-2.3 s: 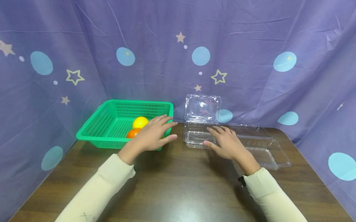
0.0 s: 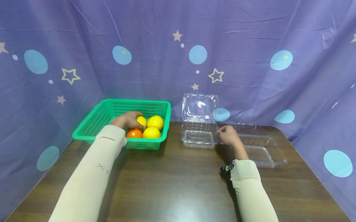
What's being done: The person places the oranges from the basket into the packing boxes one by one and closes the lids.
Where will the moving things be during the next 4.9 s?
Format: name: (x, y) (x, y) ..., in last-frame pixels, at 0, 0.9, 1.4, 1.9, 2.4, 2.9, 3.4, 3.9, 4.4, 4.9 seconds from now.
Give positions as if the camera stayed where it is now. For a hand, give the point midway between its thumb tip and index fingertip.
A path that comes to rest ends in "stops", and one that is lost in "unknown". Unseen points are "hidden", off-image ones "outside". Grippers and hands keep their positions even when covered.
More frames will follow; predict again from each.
yellow orange: (140, 123) (138, 120) (140, 116) (147, 112) (157, 107) (170, 108) (182, 114) (191, 120) (195, 124) (195, 128)
left hand: (140, 121) (137, 118) (140, 113) (146, 109) (157, 105) (171, 107) (183, 115) (191, 122) (195, 126) (195, 130)

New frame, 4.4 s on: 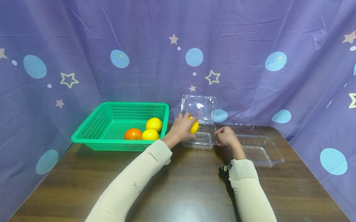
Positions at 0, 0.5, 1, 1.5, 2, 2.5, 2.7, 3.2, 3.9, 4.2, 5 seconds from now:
yellow orange: (192, 125) (193, 129) (194, 132) (195, 131) (190, 132) stops
left hand: (193, 127) (193, 131) (193, 133) (194, 130) (188, 122) (177, 115) (171, 113) (155, 114) (137, 123) (136, 128) (135, 134)

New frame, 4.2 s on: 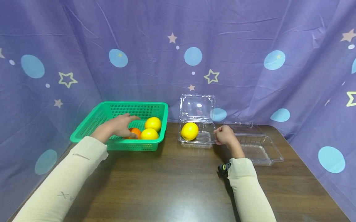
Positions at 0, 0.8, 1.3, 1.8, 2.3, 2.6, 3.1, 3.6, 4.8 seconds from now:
reddish orange: (133, 134) (135, 132) (135, 128) (136, 122) (140, 117) (145, 114) (153, 107) (169, 104) (199, 120)
left hand: (135, 128) (134, 133) (135, 130) (135, 124) (138, 119) (144, 116) (153, 109) (168, 105) (199, 121)

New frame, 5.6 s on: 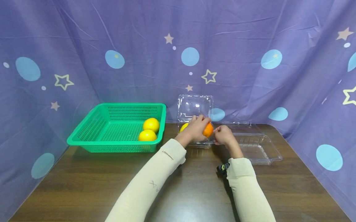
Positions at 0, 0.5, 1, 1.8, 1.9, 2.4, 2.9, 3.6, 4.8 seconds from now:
reddish orange: (206, 129) (207, 131) (207, 132) (207, 134) (207, 134) (206, 135) stops
left hand: (205, 130) (205, 133) (205, 133) (205, 135) (206, 134) (206, 134) (201, 124) (182, 107) (176, 109)

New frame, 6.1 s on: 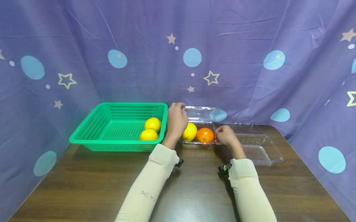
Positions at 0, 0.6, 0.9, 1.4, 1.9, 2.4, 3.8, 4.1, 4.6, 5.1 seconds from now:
left hand: (180, 107) (179, 115) (180, 120) (178, 127) (177, 131) (178, 137) stops
right hand: (212, 134) (215, 129) (216, 126) (214, 129) (214, 135) (214, 141) (213, 143) stops

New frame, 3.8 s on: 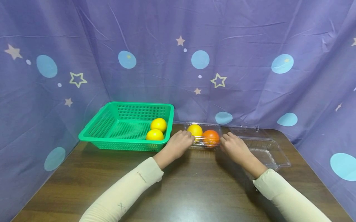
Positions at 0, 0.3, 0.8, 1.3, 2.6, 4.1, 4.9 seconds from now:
yellow orange: (195, 133) (195, 133) (195, 133) (195, 133) (195, 133) (195, 128) (194, 125)
reddish orange: (210, 138) (210, 138) (210, 138) (210, 138) (210, 138) (209, 132) (208, 129)
clear plastic clamshell box: (203, 136) (203, 136) (203, 136) (203, 136) (203, 136) (202, 130) (201, 128)
left hand: (184, 141) (184, 141) (184, 140) (184, 141) (188, 139) (190, 132) (189, 130)
right hand: (218, 145) (219, 145) (218, 145) (218, 145) (215, 142) (209, 134) (208, 132)

